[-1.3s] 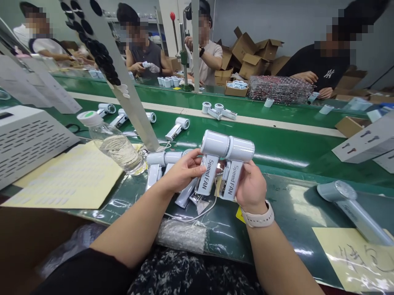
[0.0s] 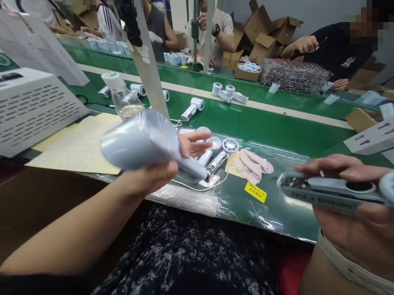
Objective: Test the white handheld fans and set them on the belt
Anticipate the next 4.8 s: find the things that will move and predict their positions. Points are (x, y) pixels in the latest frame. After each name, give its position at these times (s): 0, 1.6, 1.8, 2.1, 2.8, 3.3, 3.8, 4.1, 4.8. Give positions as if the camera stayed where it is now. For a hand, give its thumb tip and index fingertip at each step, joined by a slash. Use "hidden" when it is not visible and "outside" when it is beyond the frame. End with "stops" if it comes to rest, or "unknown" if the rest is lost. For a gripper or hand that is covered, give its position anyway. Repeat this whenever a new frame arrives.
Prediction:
white handheld fan: (193, 108) hidden (193, 100) (198, 111) (202, 103) (207, 109) (201, 108) (206, 104) (205, 101)
white charging cable: (209, 188) (209, 188) (209, 188) (209, 188) (209, 189) (201, 188) (202, 190) (202, 186) (214, 184)
left hand: (189, 169)/(187, 160) (179, 107)/(196, 119) (176, 111)/(193, 116) (179, 106)/(198, 116) (174, 104)/(197, 120) (176, 106)/(204, 127) (167, 104)/(197, 126) (171, 109)/(202, 129) (182, 108)/(207, 121)

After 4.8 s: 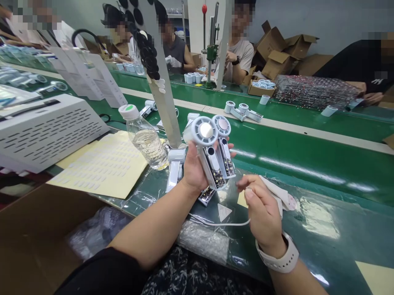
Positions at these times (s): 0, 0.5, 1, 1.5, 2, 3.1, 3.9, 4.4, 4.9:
white handheld fan: (207, 149) (229, 148) (234, 152) (238, 158) (235, 155) (239, 160) (242, 162) (238, 165) (248, 169)
white handheld fan: (224, 144) (271, 166) (269, 170) (271, 169) (269, 168) (264, 172) (271, 172) (278, 181) (282, 176)
left hand: (196, 143)/(222, 152) (233, 152)/(235, 152) (244, 174)/(237, 161) (244, 178)/(241, 163) (243, 175)/(239, 162) (246, 171)/(241, 161) (242, 163)/(235, 158) (239, 164)/(242, 165) (246, 175)/(248, 162)
right hand: (245, 184)/(238, 195) (259, 175)/(261, 169) (257, 183)/(256, 176) (258, 183)/(258, 173) (256, 183)/(258, 174) (255, 179)/(254, 176) (281, 169)/(262, 164) (285, 173)/(269, 177) (294, 173)/(282, 165)

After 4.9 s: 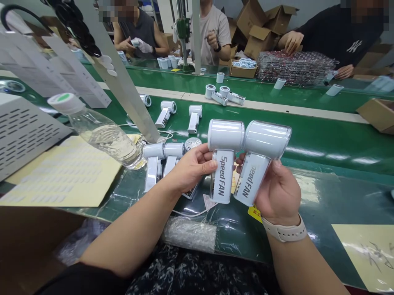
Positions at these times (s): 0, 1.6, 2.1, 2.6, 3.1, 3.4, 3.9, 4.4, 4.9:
white handheld fan: (224, 157) (167, 141) (242, 155) outside hidden hidden hidden hidden hidden
white handheld fan: (260, 160) (288, 169) (267, 154) outside hidden hidden hidden hidden hidden
white handheld fan: (190, 193) (190, 193) (190, 193) (215, 165) (178, 137) (175, 137) (147, 144) (141, 148) (139, 149)
white charging cable: (202, 213) (202, 213) (202, 213) (202, 213) (202, 213) (202, 213) (201, 227) (185, 240) (184, 240)
left hand: (221, 165)/(226, 149) (187, 150)/(196, 138) (221, 164)/(213, 143) (212, 177)/(208, 171) (194, 133)/(194, 137) (185, 125)/(198, 133) (153, 125)/(192, 136) (140, 137)/(188, 148) (143, 141)/(190, 152)
right hand: (271, 156)/(260, 148) (256, 174)/(268, 144) (253, 178)/(278, 136) outside (203, 137)/(207, 131) (205, 139)/(196, 144) (219, 184)/(219, 188) (193, 189)/(196, 196) (195, 184)/(195, 197)

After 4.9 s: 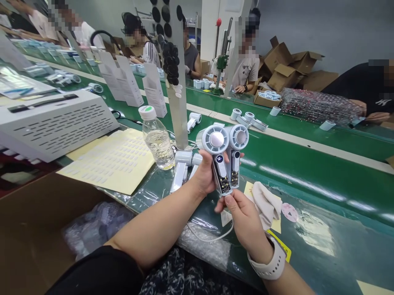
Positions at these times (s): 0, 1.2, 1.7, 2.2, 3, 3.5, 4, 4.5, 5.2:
white handheld fan: (218, 156) (225, 160) (236, 156) (243, 158) (252, 159) (252, 162) (250, 161) (252, 164) (252, 164)
white handheld fan: hidden hidden hidden (300, 168) (296, 171) (298, 175) (294, 175) (290, 176) (289, 180)
white charging cable: (217, 239) (221, 236) (232, 227) (227, 226) stops
left hand: (201, 149)/(227, 164) (204, 151)/(229, 167) (225, 155)/(236, 159) unknown
right hand: (226, 193)/(220, 206) (238, 188)/(233, 209) (255, 187)/(248, 195) (261, 186)/(260, 172) (260, 185)/(260, 174) (258, 186)/(259, 174) (260, 183)/(258, 178) stops

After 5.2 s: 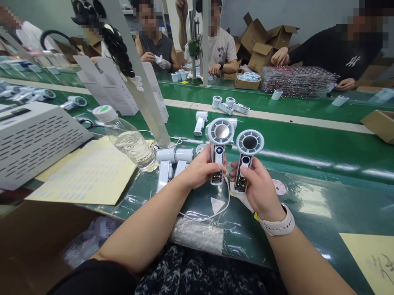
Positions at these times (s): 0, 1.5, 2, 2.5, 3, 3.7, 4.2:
white handheld fan: (219, 149) (222, 151) (223, 153) (219, 152) (230, 157) (229, 162) (182, 153)
white handheld fan: (246, 158) (247, 158) (253, 158) (254, 165) (259, 162) (267, 166) (298, 229)
left hand: (226, 167)/(220, 153) (221, 162)/(222, 151) (229, 174)/(226, 151) (218, 152)/(224, 149) (226, 164)/(224, 153) (231, 175)/(228, 153) (189, 144)/(203, 149)
right hand: (238, 164)/(240, 160) (241, 160)/(243, 160) (259, 156)/(248, 156) (260, 156)/(250, 158) (263, 155)/(258, 145) (240, 176)/(255, 153) (350, 211)/(305, 174)

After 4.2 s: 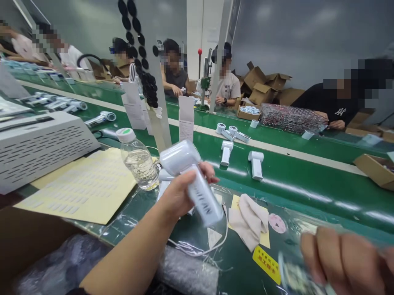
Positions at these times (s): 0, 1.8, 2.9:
white handheld fan: (192, 179) (217, 185) (224, 207)
white handheld fan: (256, 164) hidden (253, 221)
left hand: (201, 172)/(210, 176) (211, 171)/(231, 182) (188, 210)/(188, 177)

